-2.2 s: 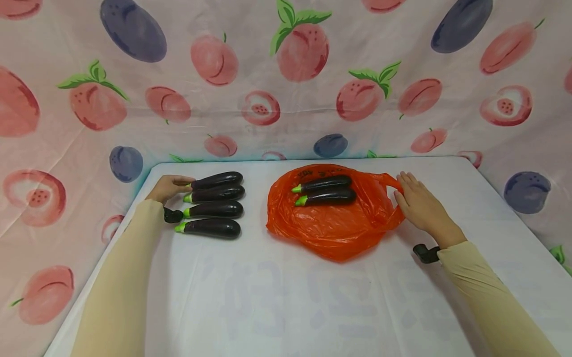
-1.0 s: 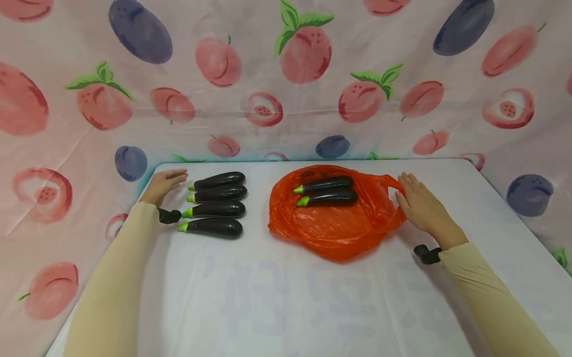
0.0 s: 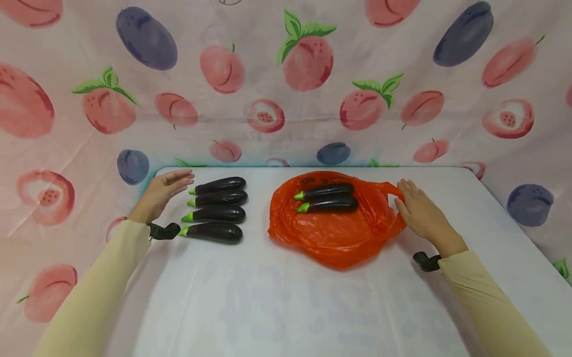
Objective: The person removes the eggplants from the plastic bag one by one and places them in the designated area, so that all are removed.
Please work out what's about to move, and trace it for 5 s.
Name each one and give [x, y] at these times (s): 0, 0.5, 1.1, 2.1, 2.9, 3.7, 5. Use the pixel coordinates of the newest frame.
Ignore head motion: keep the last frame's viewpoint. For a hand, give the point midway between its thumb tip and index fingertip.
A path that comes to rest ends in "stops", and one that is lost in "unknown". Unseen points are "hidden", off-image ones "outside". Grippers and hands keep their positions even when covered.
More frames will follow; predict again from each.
left hand: [194, 176] [214, 177] [251, 183] [297, 191] [310, 198] [312, 201] [319, 214]

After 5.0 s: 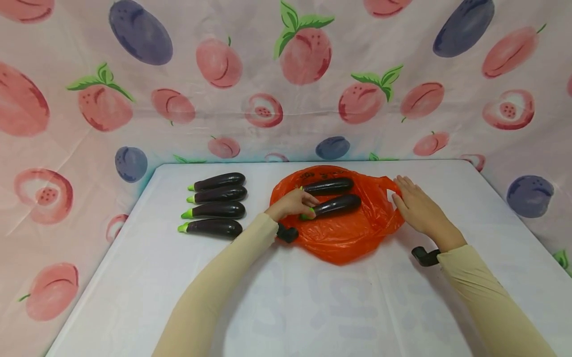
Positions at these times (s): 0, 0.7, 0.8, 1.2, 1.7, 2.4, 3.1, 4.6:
dark purple eggplant with green stem: [333, 206] [336, 209] [336, 209] [337, 208] [338, 206] [338, 206] [343, 199] [317, 199]
left hand: [319, 209] [318, 213] [317, 212] [318, 210] [319, 204] [319, 203] [321, 198] [292, 200]

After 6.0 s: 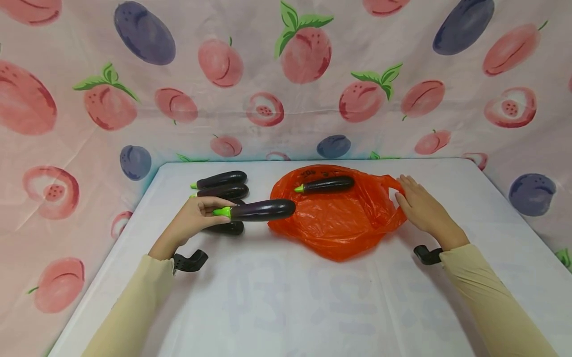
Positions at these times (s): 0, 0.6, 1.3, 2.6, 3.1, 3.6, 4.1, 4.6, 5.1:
dark purple eggplant with green stem: [258, 211] [231, 223] [212, 233] [210, 243] stops
left hand: [235, 213] [208, 224] [189, 234] [188, 243] [189, 244] [189, 242] [188, 239] [190, 234] [184, 229]

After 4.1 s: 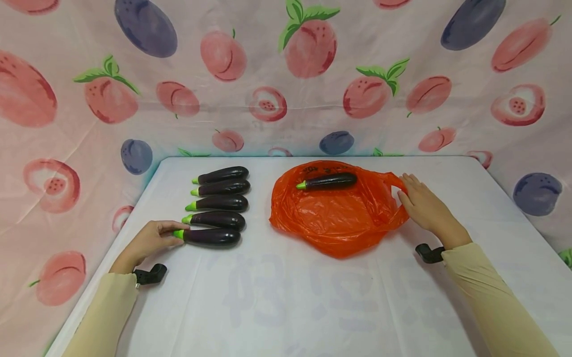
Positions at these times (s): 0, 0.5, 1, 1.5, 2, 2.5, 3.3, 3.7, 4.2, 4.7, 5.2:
left hand: [190, 235] [192, 229] [185, 225] [185, 212] [197, 206] [212, 199] [236, 187] [246, 181] [261, 176] [278, 174] [294, 172]

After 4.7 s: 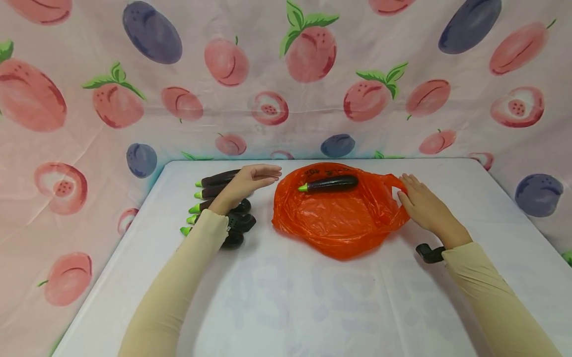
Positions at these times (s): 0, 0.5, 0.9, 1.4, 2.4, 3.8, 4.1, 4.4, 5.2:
left hand: [280, 176] [296, 174] [305, 175] [315, 175] [316, 183] [314, 190] [314, 187] [314, 184] [309, 180]

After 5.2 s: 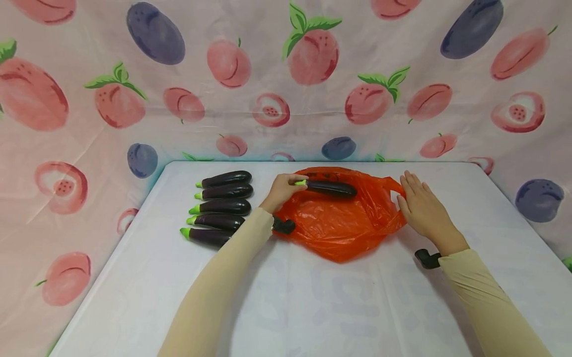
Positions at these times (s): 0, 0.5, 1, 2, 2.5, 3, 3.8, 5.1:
dark purple eggplant with green stem: [328, 187] [327, 185] [322, 182] [301, 195] [288, 204] [259, 214] [215, 226] [202, 251]
left hand: [310, 182] [307, 179] [299, 176] [276, 190] [261, 200] [232, 210] [187, 223] [176, 247]

